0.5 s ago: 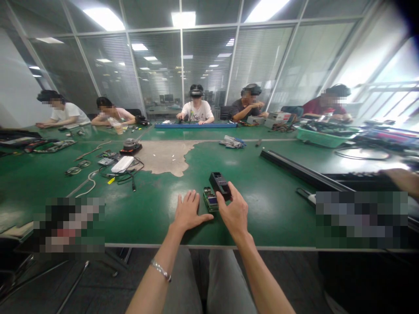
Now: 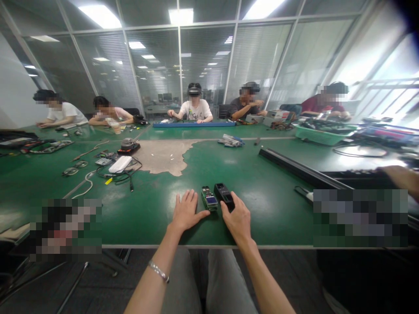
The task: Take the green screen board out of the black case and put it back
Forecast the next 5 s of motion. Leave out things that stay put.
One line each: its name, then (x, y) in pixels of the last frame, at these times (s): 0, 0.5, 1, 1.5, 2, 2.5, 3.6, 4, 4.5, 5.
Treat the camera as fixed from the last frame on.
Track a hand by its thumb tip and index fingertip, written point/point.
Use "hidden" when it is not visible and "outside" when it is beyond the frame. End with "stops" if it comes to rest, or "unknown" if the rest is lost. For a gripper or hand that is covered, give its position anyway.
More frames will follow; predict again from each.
black plastic case: (224, 196) (224, 197) (224, 197) (226, 196) (210, 192) (208, 199) (208, 198) (209, 198) (209, 199) (210, 193)
right hand: (224, 202)/(232, 192) (223, 204)/(233, 192) (224, 205)/(231, 193) (227, 200)/(234, 191) (211, 199)/(215, 189) (208, 204)/(214, 193) (207, 204)/(216, 193) (206, 205)/(218, 193) (207, 205)/(217, 193) (209, 197)/(219, 188)

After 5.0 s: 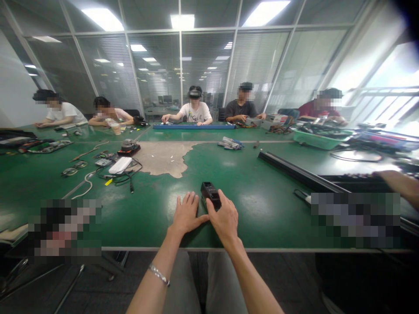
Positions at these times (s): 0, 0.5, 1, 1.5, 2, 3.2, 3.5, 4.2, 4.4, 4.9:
black plastic case: (211, 195) (228, 197) (228, 199) (227, 195) (211, 195) (209, 201) (209, 200) (225, 197) stops
right hand: (211, 200)/(220, 190) (228, 203)/(237, 193) (227, 203)/(238, 192) (227, 199)/(236, 191) (211, 201)/(219, 189) (207, 208)/(216, 195) (208, 207)/(215, 194) (225, 201)/(233, 191) (225, 205)/(233, 195) (225, 206)/(235, 194)

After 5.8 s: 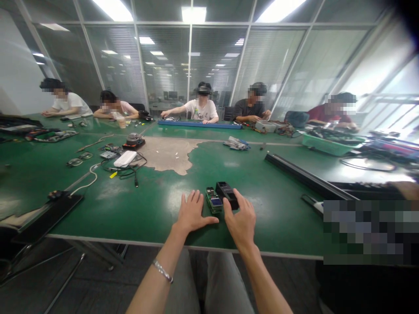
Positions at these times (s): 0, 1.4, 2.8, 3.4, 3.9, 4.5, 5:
black plastic case: (227, 194) (213, 199) (215, 200) (236, 194) (234, 200) stops
left hand: (218, 220)/(204, 195) (209, 217)/(206, 194) (210, 215)/(209, 196) unknown
right hand: (227, 200)/(234, 190) (210, 206)/(221, 194) (212, 206)/(221, 194) (235, 200)/(247, 191) (233, 205)/(243, 196) (230, 206)/(245, 195) (232, 209)/(241, 197)

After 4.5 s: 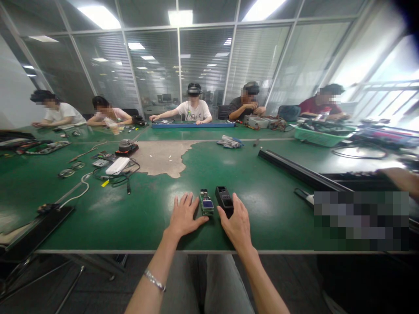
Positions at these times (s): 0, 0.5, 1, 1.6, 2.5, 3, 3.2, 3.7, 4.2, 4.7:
black plastic case: (225, 200) (225, 201) (224, 201) (223, 202) (204, 198) (204, 201) (205, 201) (205, 201) (219, 190) (222, 200)
left hand: (209, 219)/(200, 199) (208, 219)/(201, 199) (207, 219)/(199, 198) (206, 218)/(199, 199) (202, 219)/(197, 198) (200, 219)/(196, 196) (200, 220)/(196, 196) (199, 217)/(197, 196) (209, 219)/(198, 197) unknown
right hand: (221, 207)/(235, 194) (223, 209)/(231, 196) (222, 207)/(232, 194) (223, 209)/(229, 196) (202, 204)/(212, 191) (202, 208)/(212, 196) (201, 208)/(214, 194) (204, 209)/(215, 196) (218, 198)/(230, 187) (222, 207)/(232, 196)

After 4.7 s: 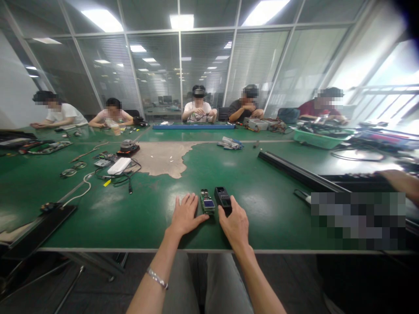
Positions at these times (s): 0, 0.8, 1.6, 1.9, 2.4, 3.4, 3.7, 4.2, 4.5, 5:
black plastic case: (223, 200) (223, 200) (217, 194) (210, 195) (207, 198) (206, 201) (206, 201) (207, 197) (221, 191) (226, 200)
right hand: (223, 207)/(233, 196) (222, 207)/(234, 194) (219, 200)/(229, 188) (208, 201)/(219, 188) (206, 205)/(215, 192) (204, 206)/(214, 195) (204, 208)/(214, 197) (205, 203)/(216, 193) (220, 197)/(231, 188) (225, 206)/(235, 197)

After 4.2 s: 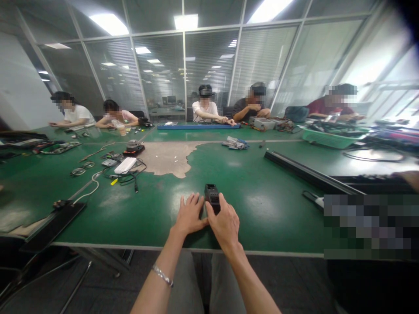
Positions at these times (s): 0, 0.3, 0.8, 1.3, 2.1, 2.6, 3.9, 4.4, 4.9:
black plastic case: (212, 197) (226, 191) (232, 201) (232, 201) (215, 198) (211, 199) (212, 202) (212, 200) (232, 199)
right hand: (210, 203)/(221, 193) (225, 197)/(236, 188) (230, 207)/(241, 198) (229, 208)/(242, 196) (214, 202)/(224, 192) (210, 205)/(218, 194) (207, 209)/(220, 196) (211, 206)/(221, 195) (229, 204)/(241, 195)

